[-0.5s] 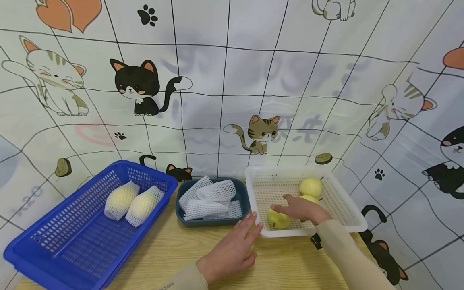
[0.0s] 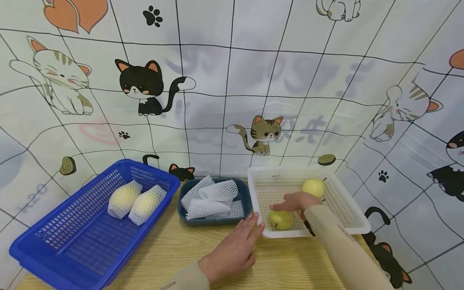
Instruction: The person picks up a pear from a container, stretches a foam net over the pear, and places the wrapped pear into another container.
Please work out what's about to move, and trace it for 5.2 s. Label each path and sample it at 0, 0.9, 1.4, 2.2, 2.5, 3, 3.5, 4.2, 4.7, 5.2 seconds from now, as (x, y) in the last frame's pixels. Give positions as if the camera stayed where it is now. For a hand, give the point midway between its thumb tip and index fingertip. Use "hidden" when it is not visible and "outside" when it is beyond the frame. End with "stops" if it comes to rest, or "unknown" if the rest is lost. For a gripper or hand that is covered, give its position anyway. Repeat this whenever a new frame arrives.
yellow pear: (281, 218) (282, 219) (286, 213) (286, 197) (286, 191) (282, 197) (260, 218) (226, 244) (215, 248) (210, 257)
left hand: (261, 239) (261, 239) (261, 240) (262, 239) (263, 238) (246, 224) (211, 216) (225, 243) (218, 242) (212, 250)
right hand: (281, 205) (278, 219) (282, 214) (283, 194) (283, 184) (284, 186) (265, 205) (228, 231) (226, 240) (228, 244)

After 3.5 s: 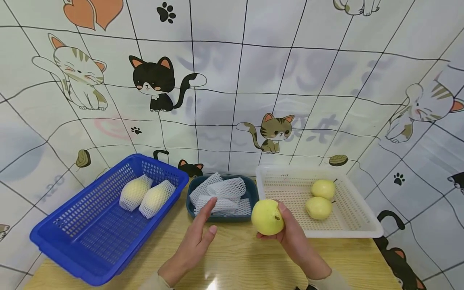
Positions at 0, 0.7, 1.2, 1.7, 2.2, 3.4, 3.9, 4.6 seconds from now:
yellow pear: (268, 217) (233, 241) (222, 245) (217, 253) (217, 252) (210, 256) (207, 258) (207, 257)
left hand: (219, 213) (232, 240) (225, 239) (219, 246) (219, 245) (218, 244) (215, 244) (214, 248)
right hand: (273, 204) (235, 228) (233, 238) (234, 242) (229, 251) (234, 244) (239, 237) (239, 236)

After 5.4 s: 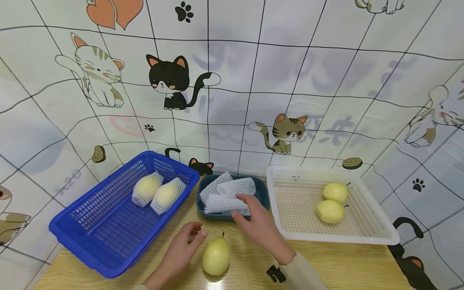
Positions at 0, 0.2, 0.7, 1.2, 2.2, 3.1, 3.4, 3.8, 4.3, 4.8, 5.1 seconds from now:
white foam net sleeve: (236, 187) (236, 187) (236, 187) (228, 189) (240, 180) (254, 198) (250, 200) (250, 211) (245, 219) stops
left hand: (208, 227) (203, 225) (201, 227) (201, 227) (209, 216) (243, 206) (243, 207) (239, 209) (231, 208) (228, 208) (230, 214)
right hand: (237, 204) (232, 193) (226, 186) (231, 188) (246, 175) (252, 200) (251, 205) (256, 206) (255, 216) (252, 216) (259, 208)

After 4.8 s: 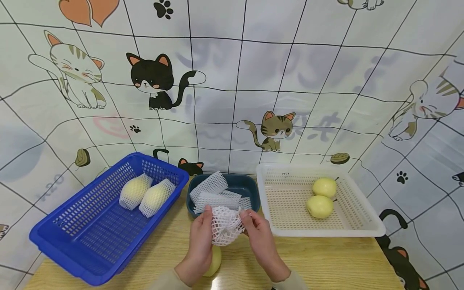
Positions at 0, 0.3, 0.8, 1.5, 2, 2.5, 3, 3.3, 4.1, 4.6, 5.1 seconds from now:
white foam net sleeve: (227, 225) (230, 224) (235, 218) (235, 209) (229, 214) (220, 222) (216, 223) (219, 228) (217, 224) (215, 227) (213, 230)
left hand: (217, 207) (219, 214) (228, 216) (221, 215) (212, 205) (210, 213) (205, 214) (208, 235) (210, 228) (206, 235) (202, 245)
right hand: (241, 215) (248, 207) (253, 203) (258, 199) (252, 204) (238, 225) (231, 227) (234, 235) (226, 236) (226, 239) (224, 248)

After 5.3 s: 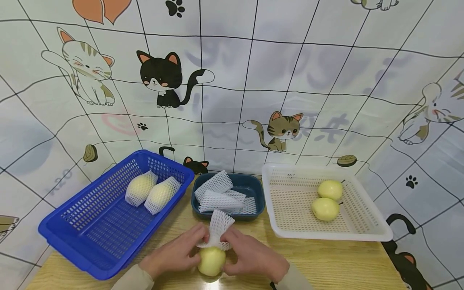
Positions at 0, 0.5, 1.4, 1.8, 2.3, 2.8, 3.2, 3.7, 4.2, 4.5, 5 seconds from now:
yellow pear: (212, 259) (212, 260) (217, 258) (222, 252) (229, 249) (230, 248) (226, 249) (224, 253) (223, 238) (225, 236) (224, 230)
white foam net sleeve: (218, 230) (215, 241) (219, 239) (224, 241) (229, 240) (230, 244) (226, 245) (224, 247) (222, 236) (224, 232) (223, 229)
left hand: (206, 251) (214, 264) (221, 252) (223, 251) (226, 248) (225, 249) (222, 249) (219, 236) (220, 230) (222, 223) (219, 216)
right hand: (224, 256) (219, 263) (222, 253) (229, 252) (236, 250) (237, 252) (231, 255) (237, 246) (243, 238) (235, 236) (235, 235)

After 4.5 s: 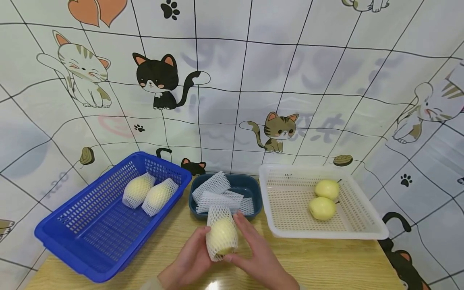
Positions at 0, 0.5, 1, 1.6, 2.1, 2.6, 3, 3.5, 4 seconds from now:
yellow pear: (222, 236) (221, 231) (220, 226) (222, 229) (229, 229) (235, 225) (234, 226) (221, 229) (203, 222)
white foam net sleeve: (221, 233) (220, 230) (220, 227) (222, 230) (229, 229) (235, 225) (234, 226) (221, 230) (203, 223)
left hand: (219, 224) (216, 216) (216, 216) (223, 217) (215, 213) (215, 214) (218, 214) (223, 220) (205, 215)
right hand: (232, 237) (232, 235) (232, 242) (239, 221) (239, 219) (243, 216) (241, 217) (243, 220) (250, 218)

